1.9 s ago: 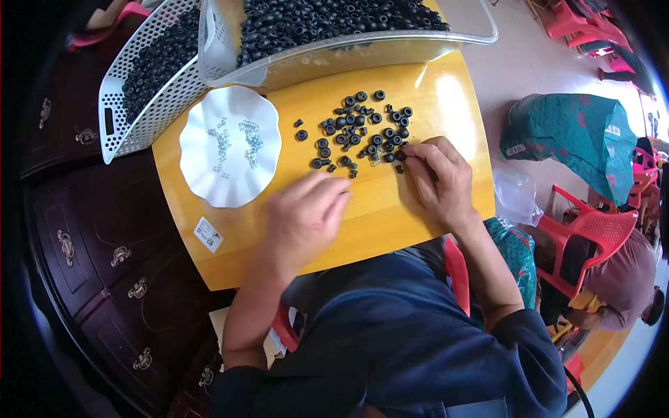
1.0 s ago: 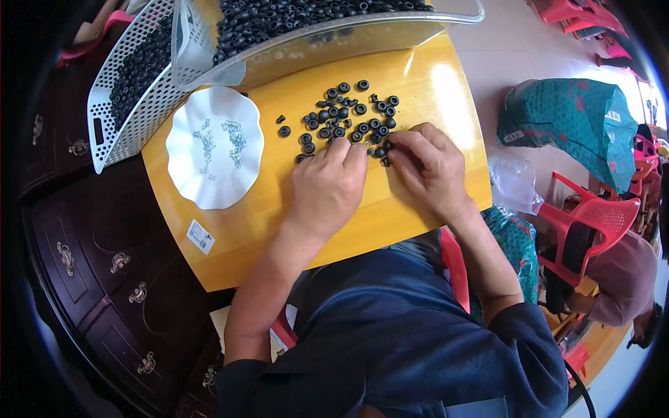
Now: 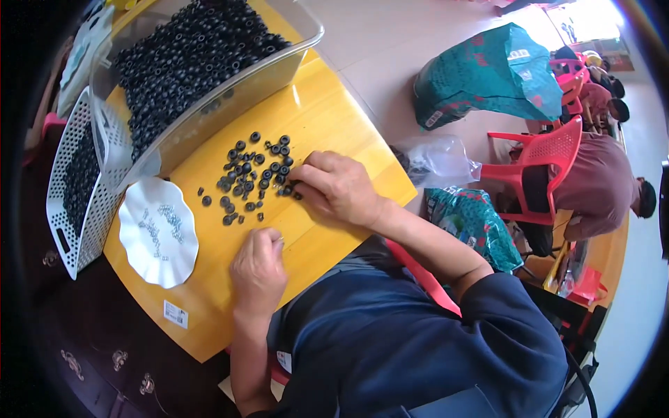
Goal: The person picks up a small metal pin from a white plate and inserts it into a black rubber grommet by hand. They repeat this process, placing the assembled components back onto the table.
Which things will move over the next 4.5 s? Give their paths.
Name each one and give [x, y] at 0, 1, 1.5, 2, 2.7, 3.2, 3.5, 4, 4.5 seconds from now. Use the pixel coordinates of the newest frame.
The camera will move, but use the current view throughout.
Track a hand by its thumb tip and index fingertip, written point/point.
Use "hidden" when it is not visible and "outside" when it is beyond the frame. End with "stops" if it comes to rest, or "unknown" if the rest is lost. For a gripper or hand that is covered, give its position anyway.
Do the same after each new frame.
black rubber grommet: hidden [301, 183] hidden hidden [306, 215] [314, 213] [303, 221] [296, 232] [299, 244]
left hand: [278, 242]/[275, 237] [266, 247]/[264, 245] [282, 253]/[276, 248] [282, 251]/[276, 247] [272, 251]/[269, 247] [281, 250]/[276, 245] [284, 246]/[279, 241] [284, 240]/[282, 233] [289, 251]/[286, 242]
right hand: [301, 189]/[296, 179] [302, 192]/[303, 180] [288, 228]/[283, 243] [280, 237]/[284, 259] [299, 230]/[283, 223] [314, 209]/[297, 213] [307, 217]/[289, 213] [302, 231]/[289, 226] [302, 241]/[291, 240]

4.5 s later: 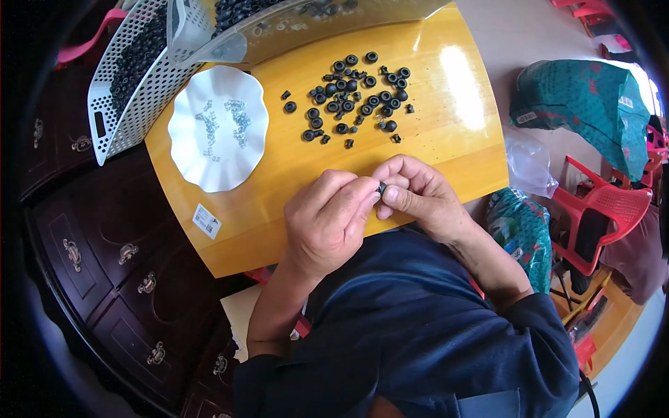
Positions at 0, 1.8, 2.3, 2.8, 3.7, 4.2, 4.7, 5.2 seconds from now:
black rubber grommet: [383, 189] [377, 177] [375, 182] [371, 186] [367, 190] [364, 189] [362, 202] [363, 225]
small black plug: [349, 143] [336, 175] [361, 185] hidden hidden hidden hidden hidden
left hand: [370, 193]/[373, 183] [328, 179]/[327, 169] [359, 189]/[355, 177] [367, 198]/[359, 184] [365, 202]/[355, 189] [362, 198]/[352, 188] [365, 218]/[361, 187] [375, 240]/[363, 218]
right hand: [390, 187]/[374, 181] [386, 177]/[371, 167] [384, 181]/[371, 171] [381, 184]/[374, 175] [374, 191]/[371, 183] [373, 186]/[364, 179] [371, 202]/[368, 180] [374, 226]/[379, 194]

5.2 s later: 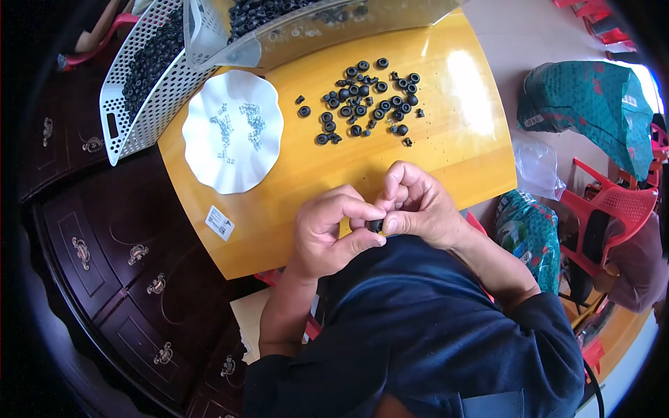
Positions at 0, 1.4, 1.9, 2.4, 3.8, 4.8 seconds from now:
black rubber grommet: [402, 130] [402, 130] [402, 130] [402, 130] hidden [400, 167]
small metal spring pin: hidden hidden hidden hidden [382, 183] [397, 168]
left hand: [387, 240]/[375, 219] [208, 105]/[203, 87] [387, 131]/[387, 123] [391, 126]/[385, 126] [379, 185]/[383, 169] [395, 167]/[392, 158]
right hand: [386, 225]/[390, 195] [416, 162]/[419, 152] [423, 151]/[421, 146] [428, 140]/[428, 135] [405, 133]/[411, 122] [409, 164]/[392, 155]

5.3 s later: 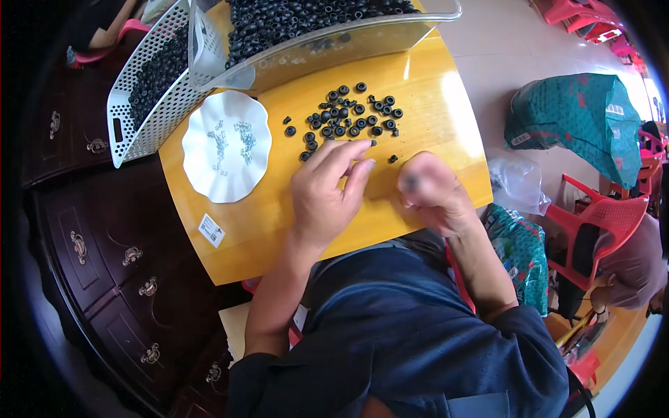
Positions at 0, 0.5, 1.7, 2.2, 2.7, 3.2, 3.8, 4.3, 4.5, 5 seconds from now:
black rubber grommet: [411, 183] [418, 181] [364, 177] [362, 185] [359, 187] [358, 202] [348, 220] [342, 213] [321, 198] [228, 184]
left hand: [372, 166]/[368, 144] [376, 147]/[372, 140] [355, 185]/[350, 176] [358, 193]/[351, 183] [356, 193]/[346, 186] [364, 217]/[359, 192] [359, 230]/[352, 213] [353, 223]/[346, 209] [331, 211]/[324, 195] [237, 191]/[228, 175]
right hand: [419, 179]/[407, 170] [423, 181]/[412, 170] [374, 176]/[367, 166] [372, 183]/[364, 173] [370, 185]/[362, 176] [368, 198]/[358, 174] [355, 218]/[352, 195] [350, 209]/[346, 194] [345, 183]/[344, 156] [327, 180]/[336, 125]

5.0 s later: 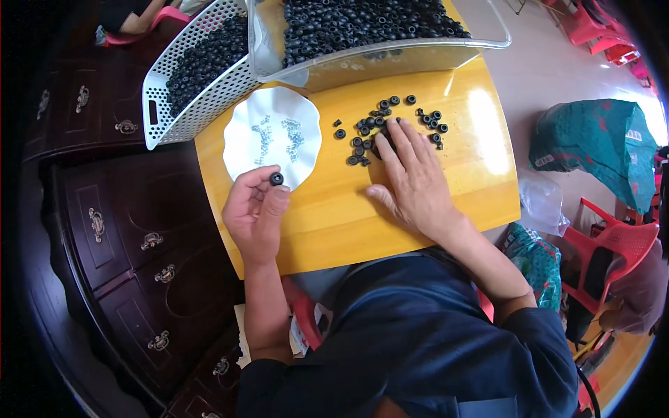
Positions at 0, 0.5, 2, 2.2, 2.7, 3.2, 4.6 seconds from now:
black rubber grommet: [276, 179] [170, 73] hidden hidden hidden hidden hidden
bunch of black grommets: [385, 140] [376, 165] [381, 179] [383, 178] [382, 178] [388, 177] [388, 177]
left hand: [285, 186]/[276, 170] [178, 79]/[173, 68] [300, 155]/[285, 126] [301, 146]/[292, 118] [300, 139]/[297, 128] [289, 132]/[287, 125] [275, 145]/[268, 132]
right hand: [371, 186]/[385, 134] [376, 217]/[376, 170] [384, 217]/[382, 177] [386, 217]/[383, 180] [385, 217]/[380, 185] [379, 244]/[371, 223] [377, 231]/[375, 223]

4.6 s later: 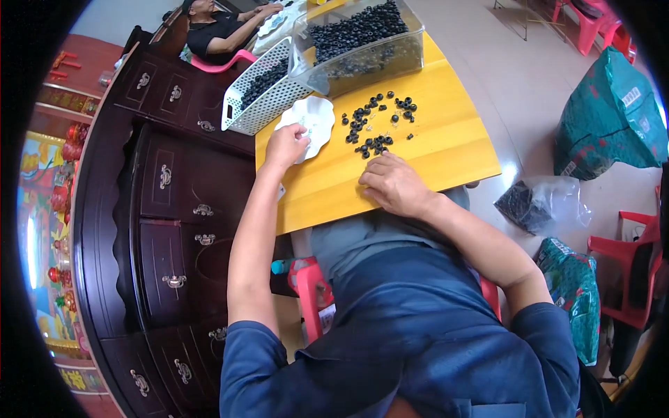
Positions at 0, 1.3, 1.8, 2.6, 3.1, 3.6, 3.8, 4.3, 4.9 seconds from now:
left hand: [307, 139]/[305, 132] [312, 130]/[315, 121] [356, 181]/[355, 169] [359, 179]/[361, 175] [355, 178]/[356, 170] [352, 183]/[348, 171] [360, 188]/[355, 173] [366, 190]/[364, 187] [363, 182]/[365, 184]
right hand: [370, 193]/[367, 183] [368, 183]/[367, 176] [364, 172]/[361, 182] [366, 170]/[368, 176] [402, 121]/[399, 116] [371, 175]/[367, 181] [372, 179]/[366, 189] [374, 181]/[376, 189] [387, 159]/[390, 152]

